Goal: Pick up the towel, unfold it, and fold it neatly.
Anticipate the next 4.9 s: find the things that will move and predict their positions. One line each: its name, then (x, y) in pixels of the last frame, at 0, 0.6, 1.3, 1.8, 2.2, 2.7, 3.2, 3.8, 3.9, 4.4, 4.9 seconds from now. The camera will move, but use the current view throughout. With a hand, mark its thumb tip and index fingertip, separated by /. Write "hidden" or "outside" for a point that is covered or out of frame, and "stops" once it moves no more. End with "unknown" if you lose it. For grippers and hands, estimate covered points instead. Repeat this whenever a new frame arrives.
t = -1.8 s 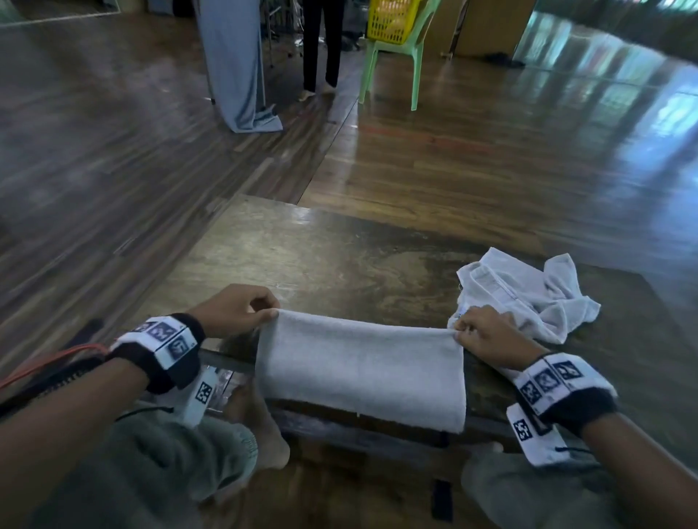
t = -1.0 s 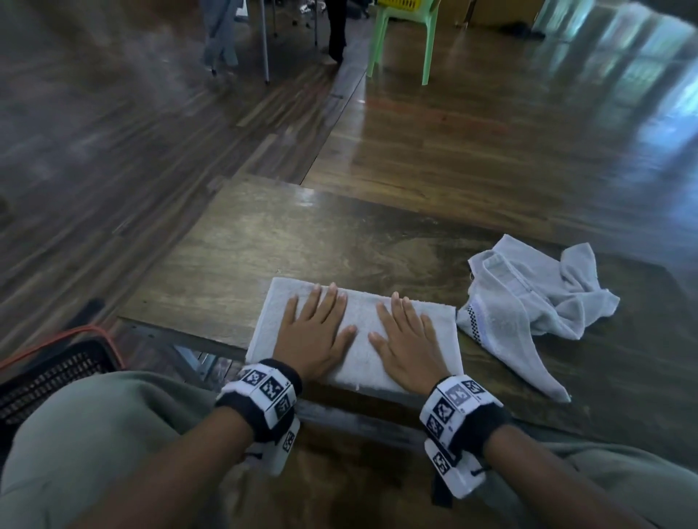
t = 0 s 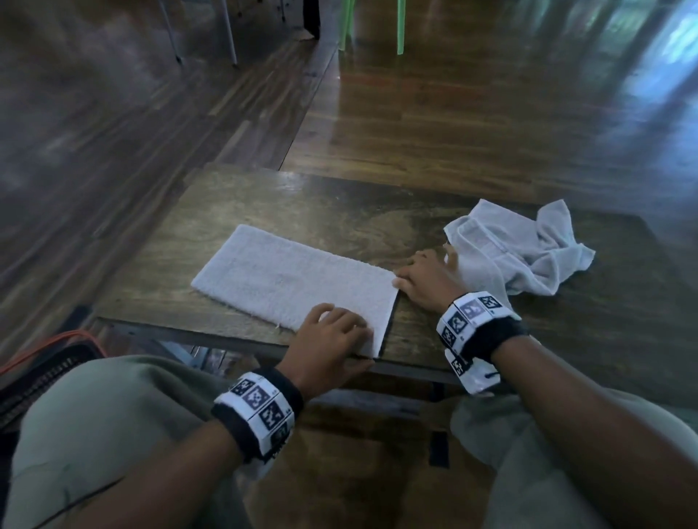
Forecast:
white towel with checkered stripe: (300, 286) (313, 289) (389, 303) (369, 306) (367, 307) (365, 319) (350, 331) (353, 327) (354, 325) stops
left hand: (372, 365)/(368, 340) (377, 367)/(377, 359) (375, 315)/(360, 316) (313, 297)/(305, 308) (312, 296)/(303, 307) (304, 285)/(305, 288) (341, 280)/(344, 280) (336, 278)/(338, 279) (338, 275)/(340, 276) (315, 272)/(323, 276) (348, 313)/(336, 278)
right hand: (396, 275)/(396, 279) (404, 275)/(410, 278) (440, 255)/(421, 241) (366, 249)/(364, 251) (362, 248)/(361, 251) (377, 265)/(371, 267) (387, 287)/(385, 284) (388, 279)/(389, 280) (388, 276)/(387, 277) (368, 303)/(374, 281) (371, 308)/(375, 278)

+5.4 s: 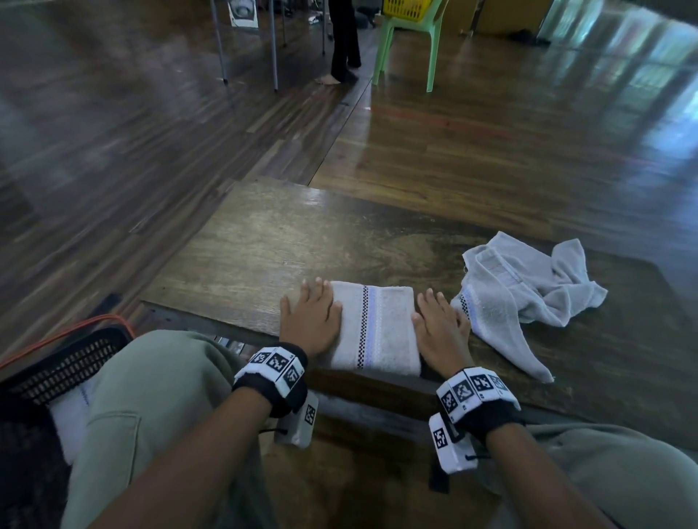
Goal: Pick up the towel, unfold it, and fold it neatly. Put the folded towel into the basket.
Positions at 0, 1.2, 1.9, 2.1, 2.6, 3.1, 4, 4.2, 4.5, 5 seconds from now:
white towel with checkered stripe: (371, 327) (371, 334) (376, 342) (389, 351) (429, 296) (158, 304) (19, 421) (60, 421) (79, 401) (90, 403)
left hand: (337, 302)/(329, 282) (341, 315)/(328, 314) (345, 318)/(336, 310) (353, 322)/(343, 309) (365, 238)/(356, 223) (77, 256)/(73, 243) outside (30, 430)/(29, 431) (52, 412)/(48, 414) (54, 414)/(47, 417)
right hand: (418, 311)/(421, 292) (400, 331)/(406, 344) (404, 342)/(406, 344) (428, 337)/(428, 344) (500, 277)/(501, 293) (261, 247)/(251, 256) (67, 381)/(62, 390) (95, 388)/(100, 396) (106, 373)/(106, 379) (109, 376)/(118, 371)

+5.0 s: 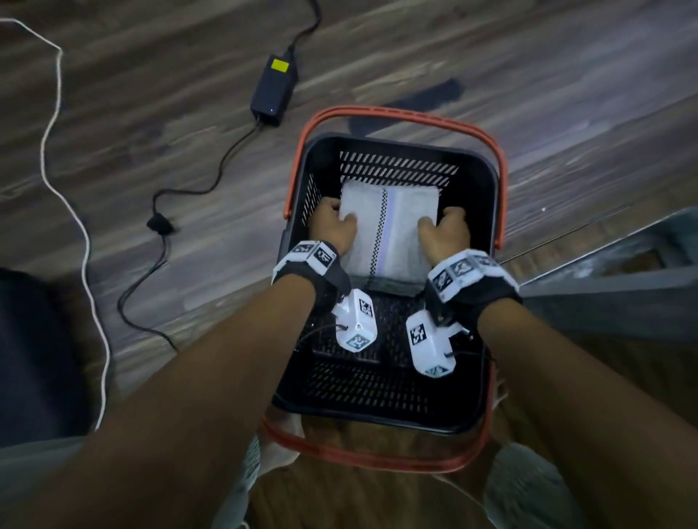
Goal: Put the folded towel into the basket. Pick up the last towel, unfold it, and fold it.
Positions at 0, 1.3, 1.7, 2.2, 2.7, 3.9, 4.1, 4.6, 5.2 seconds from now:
white towel with checkered stripe: (387, 232) (386, 259) (386, 259) hidden hidden hidden hidden hidden hidden
left hand: (351, 211)/(340, 203) (386, 210)/(356, 208) unknown
right hand: (425, 220)/(431, 217) (464, 203)/(473, 200) unknown

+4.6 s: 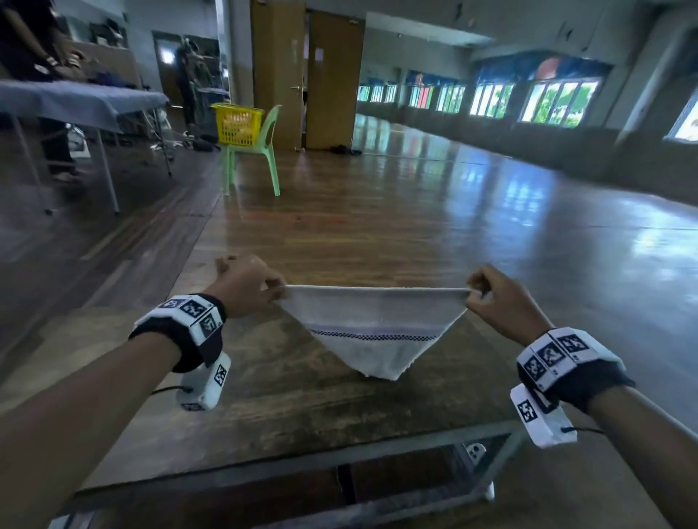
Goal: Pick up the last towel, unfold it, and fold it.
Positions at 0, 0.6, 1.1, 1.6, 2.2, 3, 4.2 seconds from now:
white towel with checkered stripe: (374, 325) (308, 191) (250, 47) (222, 116) (229, 121) (209, 258) (259, 352)
left hand: (289, 283)/(286, 288) (180, 103)/(177, 111) outside outside outside (138, 171)/(136, 178) (209, 336)/(206, 344)
right hand: (472, 297)/(469, 291) (465, 111)/(461, 110) outside (415, 27)/(404, 23) (410, 15)/(398, 13) (385, 172)/(377, 168) (339, 336)/(335, 337)

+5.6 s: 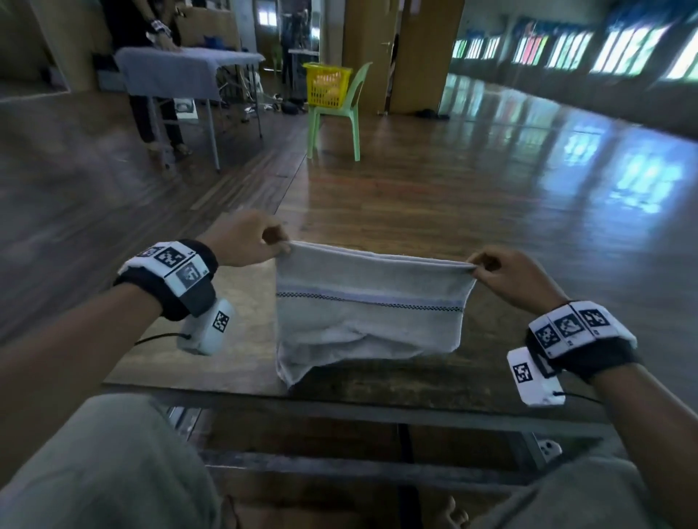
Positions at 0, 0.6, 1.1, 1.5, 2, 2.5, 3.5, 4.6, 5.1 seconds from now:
white towel with checkered stripe: (369, 308) (384, 287) (374, 323) (372, 250) (360, 369) (359, 354) (355, 355) (363, 298) (364, 326)
left hand: (287, 248)/(286, 247) (278, 203)/(264, 199) (290, 227)/(273, 225) (281, 238)/(272, 236) (276, 380)/(260, 374) (287, 322)/(281, 318) (286, 318)/(287, 314) (285, 310)/(284, 303) (301, 356)/(310, 341)
right hand: (474, 270)/(466, 268) (530, 226)/(525, 227) (484, 241)/(476, 243) (471, 250)/(463, 248) (464, 383)/(457, 383) (433, 328)/(427, 328) (421, 326)/(415, 324) (440, 330)/(437, 316) (434, 370)/(424, 351)

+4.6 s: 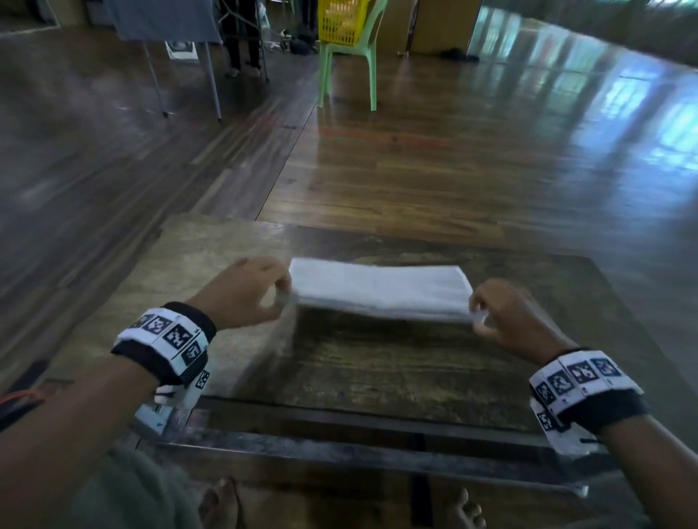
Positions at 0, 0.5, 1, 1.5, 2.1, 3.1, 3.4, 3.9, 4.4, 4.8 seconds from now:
white towel with checkered stripe: (380, 290) (379, 321) (376, 348) (368, 352) (332, 319) (354, 338) (355, 339) (351, 343) (369, 350) (391, 383)
left hand: (284, 304)/(283, 294) (303, 357)/(315, 337) (290, 335)/(295, 334) (292, 326)/(273, 336) (272, 270)/(262, 271) (347, 397)/(350, 379) (345, 395)/(354, 388) (324, 324)/(338, 312) (352, 345)/(358, 324) (380, 378)/(362, 381)
right hand: (474, 331)/(472, 315) (462, 377)/(450, 352) (417, 369)/(435, 377) (324, 283)/(323, 278) (330, 234)/(327, 235) (408, 332)/(409, 327) (409, 337)/(409, 333) (373, 361)/(361, 355) (390, 381)/(402, 392) (428, 356)/(419, 345)

